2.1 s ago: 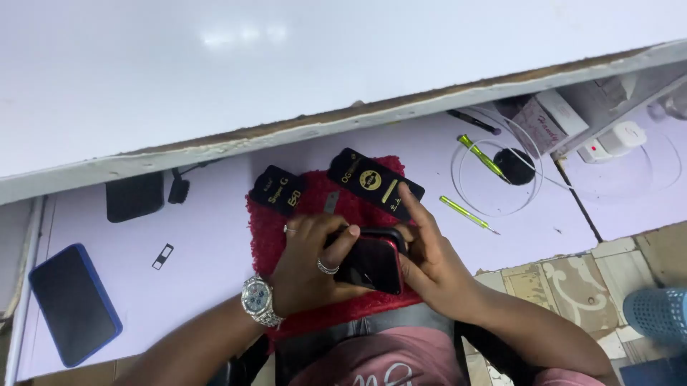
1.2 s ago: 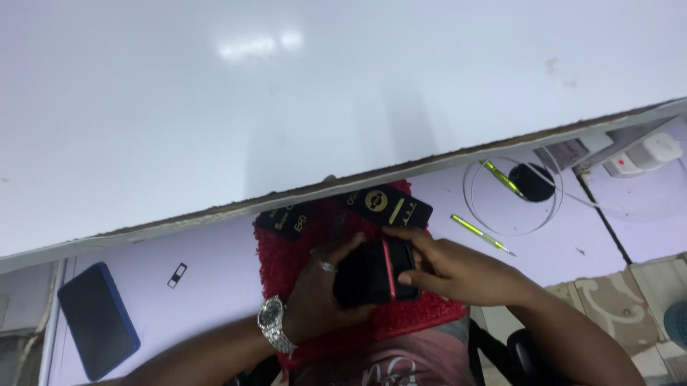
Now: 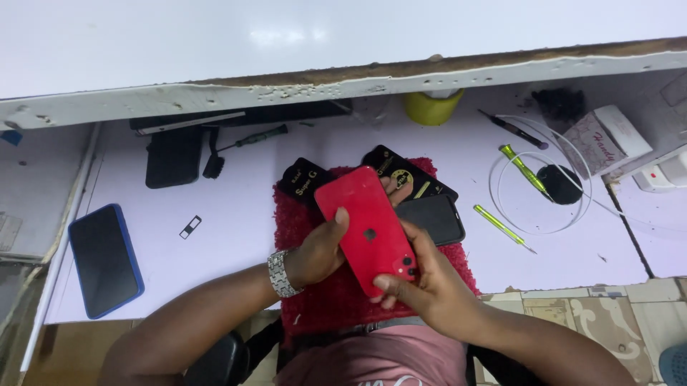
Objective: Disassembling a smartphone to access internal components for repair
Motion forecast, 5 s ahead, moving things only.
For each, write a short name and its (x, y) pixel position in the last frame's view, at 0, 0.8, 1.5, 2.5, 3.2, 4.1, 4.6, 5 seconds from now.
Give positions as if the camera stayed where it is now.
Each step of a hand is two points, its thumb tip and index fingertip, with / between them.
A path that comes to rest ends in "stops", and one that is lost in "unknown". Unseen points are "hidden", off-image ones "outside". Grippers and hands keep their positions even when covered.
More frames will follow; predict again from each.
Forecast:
red iPhone: (367, 231) (417, 237) (391, 265) (381, 236) (412, 211) (421, 233) (411, 241) (396, 230)
black phone case: (427, 221) (355, 212) (298, 205) (296, 200) (296, 200) (303, 194) (241, 184) (228, 188)
clear glass screen protector: hidden hidden hidden hidden (412, 211) (421, 233) (411, 241) (396, 230)
left hand: (341, 210)/(393, 184) (348, 265)/(370, 254) (373, 257)/(383, 226) (360, 217)/(388, 208) (370, 235)/(375, 195) (293, 177)/(303, 169) (242, 165)/(250, 160) (383, 232)/(392, 194)
right hand: (377, 280)/(385, 222) (475, 213)/(432, 216) (384, 204)/(393, 225) (382, 239)/(410, 173) (426, 261)/(418, 178) (465, 218)/(411, 204) (407, 263)/(406, 219) (421, 232)/(403, 214)

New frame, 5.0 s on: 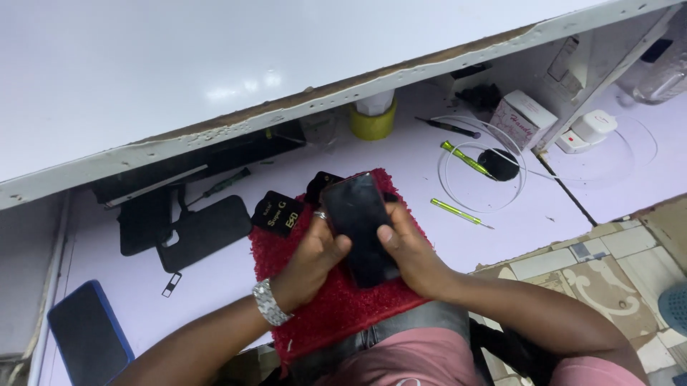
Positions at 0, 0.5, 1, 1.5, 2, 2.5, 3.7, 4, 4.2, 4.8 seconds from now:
red iPhone: (361, 231) (367, 274) (360, 258) (345, 266) (347, 267) (348, 267) (343, 268) (345, 276) (347, 280) (352, 274)
black OG screen protector card with gold print: (324, 188) (324, 188) (338, 186) (387, 132) (407, 160) (403, 164) (386, 180) (369, 183) (371, 188) (394, 173)
clear glass screen protector: (361, 231) (367, 274) (360, 258) (345, 266) (347, 267) (348, 267) (343, 268) (345, 276) (347, 280) (352, 274)
left hand: (347, 234)/(352, 201) (375, 262)/(375, 242) (363, 252)/(366, 217) (348, 264)/(363, 222) (356, 257)/(360, 223) (354, 256)/(359, 223) (320, 233)/(364, 226) (327, 242)/(368, 242) (329, 246)/(367, 245) (322, 241)/(378, 236)
right hand: (381, 226)/(365, 215) (442, 214)/(442, 225) (369, 211)/(376, 171) (394, 199)/(386, 219) (383, 220)/(386, 239) (384, 220)/(381, 233) (372, 245)/(364, 223) (359, 266)/(372, 274) (370, 263)/(373, 276) (410, 205)/(393, 212)

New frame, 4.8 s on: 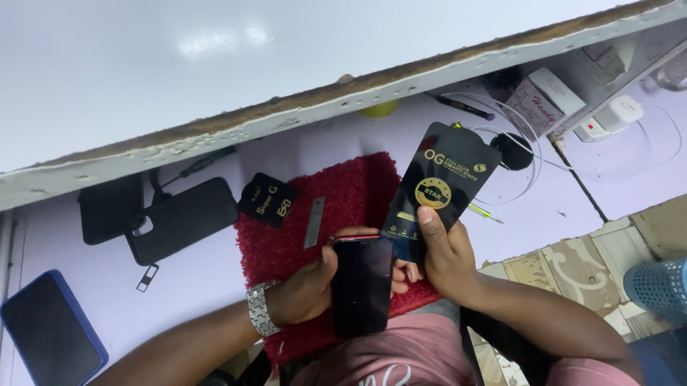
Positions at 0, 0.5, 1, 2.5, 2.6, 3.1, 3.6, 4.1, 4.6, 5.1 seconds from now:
red iPhone: (361, 285) (343, 282) (342, 284) (339, 275) (340, 276) (338, 279) (338, 280) (344, 284) (333, 257) (323, 248)
black OG screen protector card with gold print: (438, 190) (426, 198) (412, 205) (394, 226) (390, 222) (393, 216) (375, 223) (352, 227) (361, 201) (359, 195)
clear glass screen protector: (361, 285) (343, 282) (342, 284) (339, 275) (340, 276) (338, 279) (338, 280) (344, 284) (333, 257) (323, 248)
left hand: (328, 251)/(388, 237) (304, 224)/(382, 273) (311, 228)/(380, 280) (320, 235)/(348, 219) (322, 235)/(348, 219) (307, 231)/(368, 252) (328, 237)/(372, 251) (309, 222)/(368, 247) (287, 204)/(372, 217) (271, 207)/(346, 201)
right hand: (428, 205)/(405, 209) (392, 235)/(398, 260) (383, 246)/(392, 276) (371, 260)/(388, 285) (370, 262)/(385, 287) (408, 239)/(406, 235) (389, 235)/(382, 229) (370, 231)/(382, 234) (378, 211)/(384, 231) (362, 246)/(369, 253)

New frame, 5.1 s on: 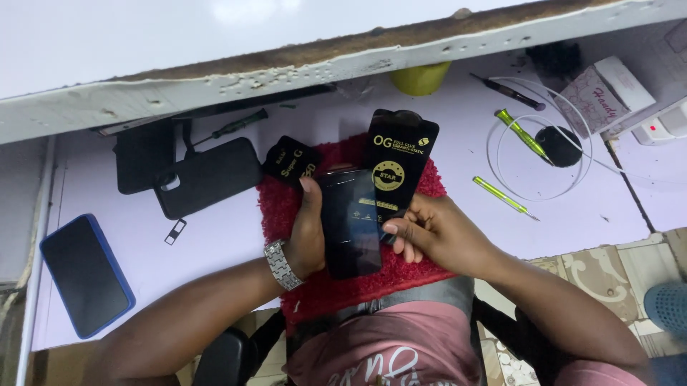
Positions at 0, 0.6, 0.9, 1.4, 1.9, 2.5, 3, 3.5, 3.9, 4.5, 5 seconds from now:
red iPhone: (350, 223) (343, 218) (340, 214) (331, 202) (320, 199) (341, 217) (344, 222) (348, 227) (352, 228) (349, 224) (348, 222)
black OG screen protector card with gold print: (392, 174) (393, 185) (400, 189) (402, 196) (419, 182) (483, 128) (474, 122) (481, 118) (417, 161) (454, 101) (435, 128)
clear glass screen protector: (350, 223) (346, 218) (344, 214) (335, 204) (357, 177) (431, 148) (426, 143) (413, 152) (403, 159) (398, 156) (398, 156)
left hand: (303, 175)/(379, 178) (299, 173)/(376, 177) (294, 176)/(361, 173) (275, 170)/(354, 174) (273, 170)/(348, 168) (287, 183)/(374, 193) (291, 186)/(378, 196) (297, 190)/(382, 199) (298, 183)/(384, 212) (297, 179)/(382, 202) (298, 179)/(378, 199)
right hand: (389, 227)/(395, 234) (380, 238)/(392, 254) (377, 241)/(393, 268) (374, 248)/(393, 277) (386, 236)/(399, 262) (480, 165)/(513, 193) (474, 149)/(502, 183) (484, 161)/(510, 167) (455, 183)/(461, 183) (462, 146)/(474, 157) (409, 206)/(432, 170)

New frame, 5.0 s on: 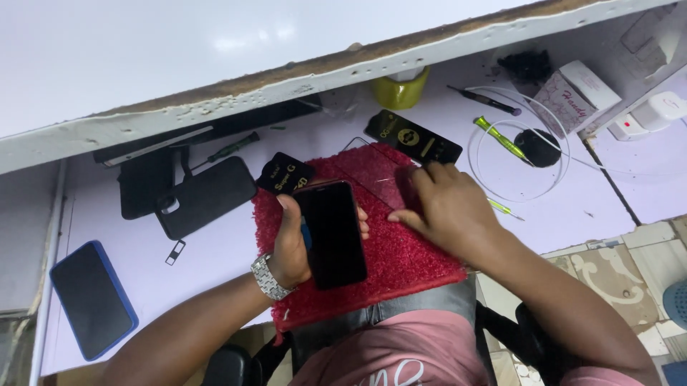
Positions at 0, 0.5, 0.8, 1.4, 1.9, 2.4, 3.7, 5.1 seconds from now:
red iPhone: (331, 234) (329, 210) (345, 209) (368, 244) (353, 268) (350, 256) (349, 249) (351, 250)
green precision screwdriver: (501, 139) (501, 139) (501, 139) (501, 139) (493, 131) (503, 127) (431, 239) (421, 251)
left hand: (281, 197)/(359, 211) (271, 188)/(335, 174) (291, 192)/(337, 167) (374, 274)/(380, 204) (366, 289)/(379, 232) (370, 269)/(372, 214) stops
right hand: (394, 216)/(414, 180) (357, 309)/(391, 182) (363, 266)/(404, 172) (372, 296)/(390, 186) (500, 149)/(505, 133) (527, 150)/(528, 146) (420, 249)/(452, 228) (437, 263)/(432, 254)

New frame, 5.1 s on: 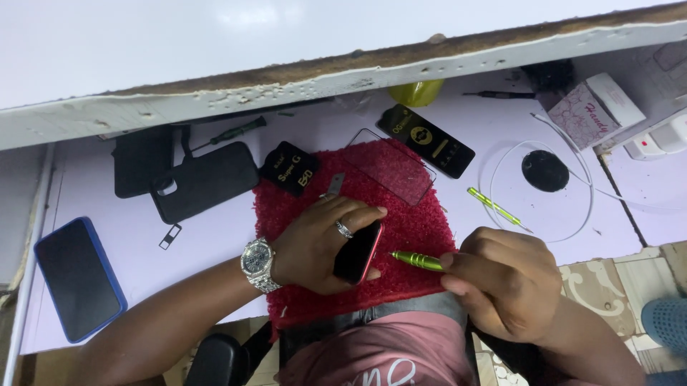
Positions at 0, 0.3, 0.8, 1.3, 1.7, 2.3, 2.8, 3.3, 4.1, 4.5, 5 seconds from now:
green precision screwdriver: (436, 264) (437, 261) (439, 261) (455, 277) (441, 265) (445, 263) (460, 263) (464, 260) (471, 254) (463, 269) (452, 289)
left hand: (378, 275)/(383, 213) (378, 276)/(384, 214) (379, 275)/(384, 214) (360, 302)/(380, 227) (363, 289)/(375, 220) (362, 292)/(377, 222) (365, 290)/(378, 223) (366, 285)/(378, 228) (366, 286)/(379, 225) (363, 286)/(376, 219) (363, 286)/(375, 218)
right hand: (452, 278)/(445, 267) (455, 268)/(447, 269) (450, 293)/(446, 258) (483, 290)/(471, 270) (467, 275)/(461, 265) (467, 268)/(465, 256) (482, 270)/(478, 255) (384, 264)/(388, 260) (446, 254)/(460, 252) (432, 246)/(433, 218) (460, 297)/(485, 293)

